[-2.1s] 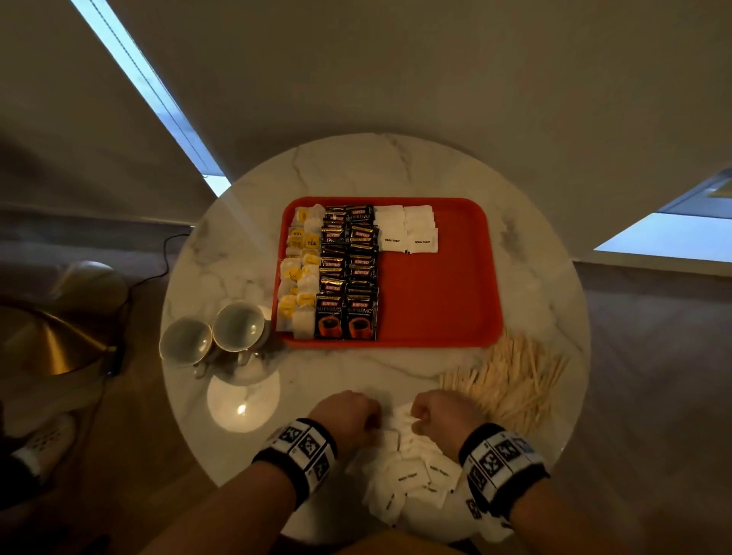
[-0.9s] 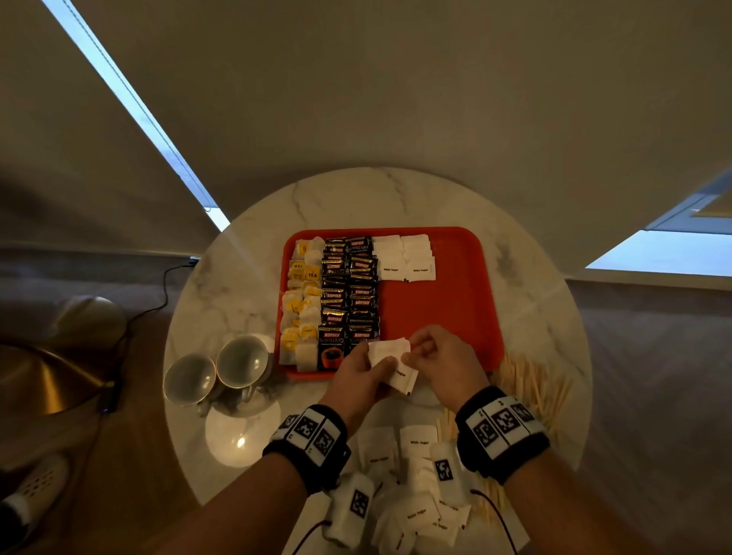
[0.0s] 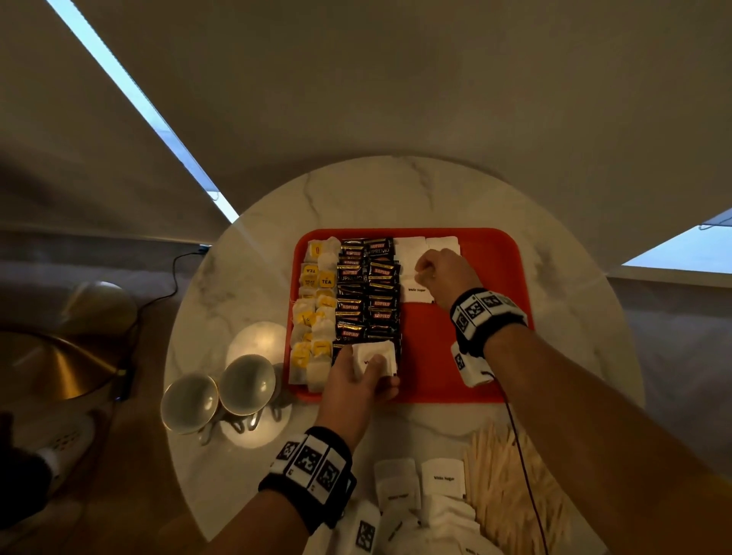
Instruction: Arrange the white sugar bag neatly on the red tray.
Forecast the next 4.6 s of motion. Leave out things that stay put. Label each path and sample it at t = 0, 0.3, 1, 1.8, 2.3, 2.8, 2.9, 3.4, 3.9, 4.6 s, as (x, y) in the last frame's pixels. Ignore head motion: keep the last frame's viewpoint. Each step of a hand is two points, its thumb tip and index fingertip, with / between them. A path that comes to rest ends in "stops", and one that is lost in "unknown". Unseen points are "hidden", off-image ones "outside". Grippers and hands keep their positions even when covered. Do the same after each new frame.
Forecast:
white sugar packet: hidden (378, 348) (435, 302) (450, 285) stops
white sugar packet: (375, 357) (378, 349) (383, 330) (409, 342) (426, 296) (419, 300) stops
white sugar packet: hidden hidden hidden hidden hidden (442, 480) (442, 480) (437, 490) (429, 489) (410, 426)
white sugar packet: hidden hidden hidden hidden hidden hidden hidden hidden (363, 427) (371, 399)
left hand: (377, 356)/(379, 344) (374, 355)/(381, 337) (377, 322)/(385, 322) (391, 327)/(399, 327) (379, 369)/(390, 371) (402, 465)/(396, 431) (407, 487)/(398, 434) (388, 487)/(392, 455) (365, 437)/(364, 414) (390, 401)/(390, 391)
right hand: (420, 274)/(420, 269) (414, 290)/(418, 275) (454, 303)/(450, 300) (420, 331)/(421, 332) (445, 289)/(442, 286) (428, 366)/(427, 364) (424, 412)/(422, 409) (442, 496)/(436, 466) (433, 469)/(430, 466) (417, 420)/(421, 395)

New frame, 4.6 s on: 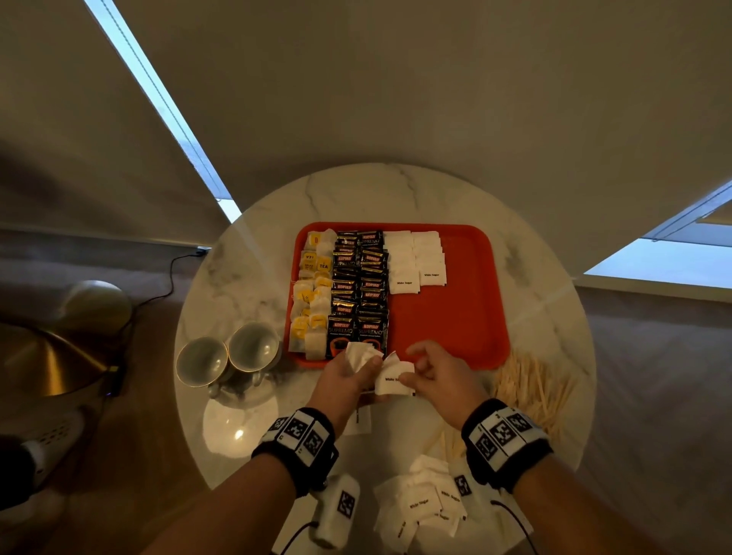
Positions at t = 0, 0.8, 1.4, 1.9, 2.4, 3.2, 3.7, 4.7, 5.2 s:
white sugar packet: (395, 378) (433, 281) (431, 280) (432, 277) (432, 277) (432, 277) hidden hidden hidden
white sugar packet: hidden (385, 339) (382, 333) (394, 314) (403, 294) stops
white sugar packet: hidden hidden hidden hidden (366, 323) (400, 310) (435, 290) stops
white sugar packet: (361, 356) (359, 329) (353, 324) (364, 313) (354, 321) (366, 315) (362, 325) (365, 316) (415, 305)
left hand: (378, 356)/(378, 351) (375, 323)/(376, 328) (371, 317)/(370, 321) (379, 300)/(384, 312) (362, 326)/(369, 317) (374, 307)/(381, 312) (365, 318)/(374, 318) (365, 320)/(361, 314) (376, 323)/(383, 331)
right hand: (401, 374)/(405, 354) (428, 282)/(453, 273) (420, 279)/(452, 270) (408, 302)/(407, 303) (421, 288)/(418, 291) (412, 301)/(412, 301) (435, 290)/(449, 285) (397, 284)/(406, 291) (429, 301)/(428, 298)

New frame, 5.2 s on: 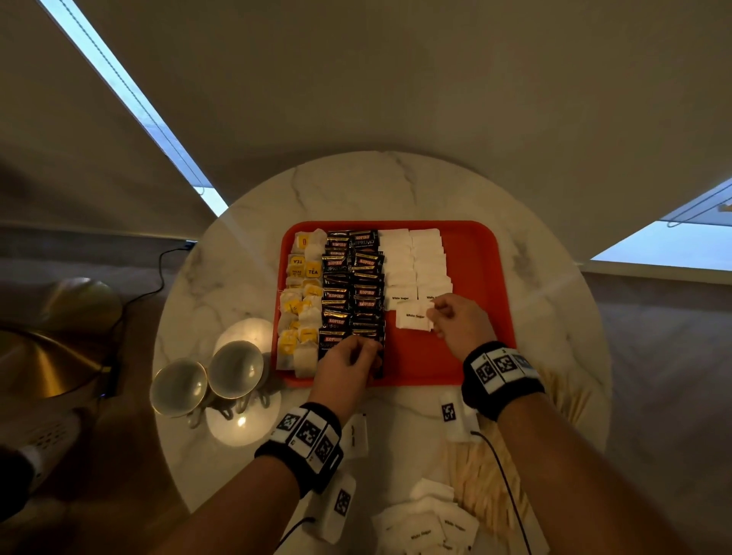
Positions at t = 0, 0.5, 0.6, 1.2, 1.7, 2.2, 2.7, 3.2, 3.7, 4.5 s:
white sugar packet: (356, 435) (356, 435) (356, 435) (378, 410) (431, 308) stops
white sugar packet: hidden hidden hidden hidden hidden hidden hidden (394, 451) (404, 414) (396, 372)
white sugar packet: hidden hidden hidden hidden hidden hidden hidden (353, 427) (383, 426) (377, 373)
left hand: (370, 340)/(379, 349) (355, 416)/(356, 400) (349, 436)/(354, 397) (375, 406)/(375, 385) (385, 390)/(387, 387) (383, 445)/(386, 438) (391, 509)/(390, 492) (343, 416)/(347, 412) (372, 377)/(394, 389) (385, 364)/(388, 355)
right hand: (430, 310)/(429, 306) (417, 308)/(423, 308) (417, 321)/(422, 321) (379, 410)/(373, 399) (440, 310)/(445, 305) (434, 359)/(442, 357) (433, 506)/(431, 496) (409, 430)/(405, 426) (382, 391)/(381, 379) (393, 388)/(399, 359)

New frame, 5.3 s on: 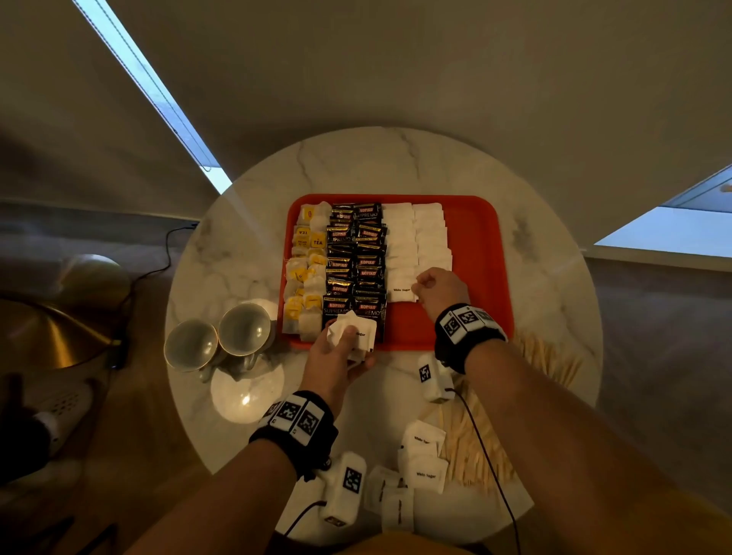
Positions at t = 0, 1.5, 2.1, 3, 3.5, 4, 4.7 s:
white sugar packet: (359, 332) (419, 294) (435, 291) (438, 283) (438, 283) hidden hidden
white sugar packet: hidden (363, 322) (364, 323) (408, 303) stops
white sugar packet: (348, 332) (365, 333) (369, 337) (361, 336) (394, 329) (437, 301) (437, 298)
left hand: (354, 329)/(353, 320) (354, 318)/(362, 317) (361, 336)/(370, 322) (355, 341)/(363, 332) (384, 323)/(385, 319) (430, 323)/(424, 310) (415, 411)/(412, 402)
right hand: (415, 287)/(416, 285) (435, 295)/(433, 291) (442, 291)/(457, 288) (426, 298)/(423, 300) (423, 291)/(420, 307) (444, 303)/(454, 305) (424, 394)/(425, 389)

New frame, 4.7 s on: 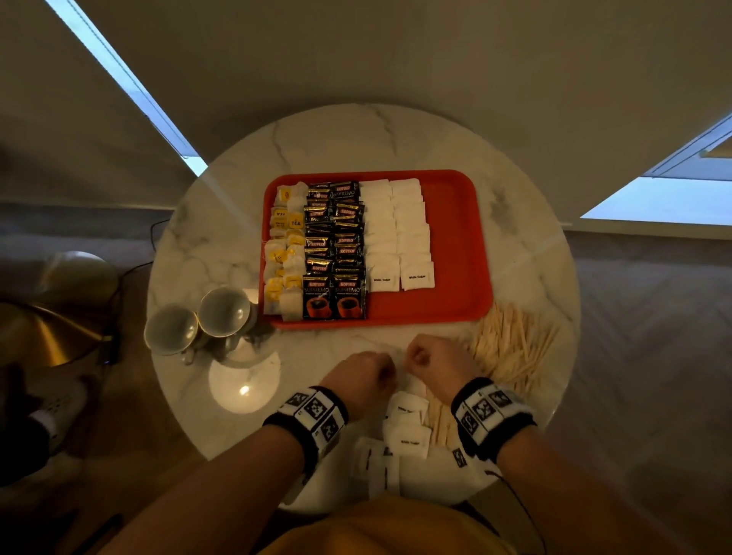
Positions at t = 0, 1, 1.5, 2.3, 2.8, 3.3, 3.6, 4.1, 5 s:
white sugar packet: hidden (397, 432) (384, 369) (402, 301) (383, 286) (380, 284) (380, 284) (380, 284) hidden
white sugar packet: hidden hidden hidden (362, 323) (355, 324) (373, 313) (408, 292) (418, 288) hidden
left hand: (396, 382)/(394, 374) (344, 394)/(341, 379) (365, 327)/(379, 335) (348, 309)/(344, 300) (338, 320)/(337, 301) (354, 306)/(348, 287) (347, 310)/(341, 292) (347, 316)/(342, 296) (347, 314)/(341, 300)
right hand: (405, 365)/(406, 361) (395, 412)/(394, 402) (380, 347)/(372, 341) (414, 287)/(405, 284) (395, 272)/(394, 265) (380, 303)/(380, 298) (421, 287)/(424, 284) (415, 286)/(435, 283) (370, 279)/(387, 280)

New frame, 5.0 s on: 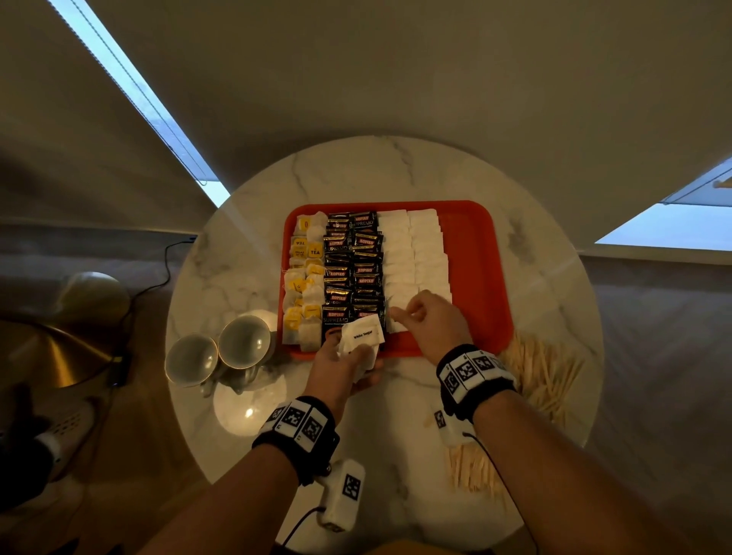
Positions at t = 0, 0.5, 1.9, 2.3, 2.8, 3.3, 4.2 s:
white sugar packet: (363, 333) (408, 326) hidden hidden hidden hidden hidden
white sugar packet: hidden (363, 360) (449, 325) (440, 332) stops
left hand: (368, 347)/(362, 332) (364, 358)/(363, 345) (411, 327)/(417, 315) (404, 334)/(413, 313) (414, 331)/(419, 302) (438, 315)/(428, 274) (437, 282)/(427, 252)
right hand: (391, 311)/(407, 312) (423, 322)/(425, 325) (454, 328)/(454, 321) (443, 332)/(456, 315) (440, 320)/(455, 307) (436, 282)/(449, 274) (446, 237)/(439, 232)

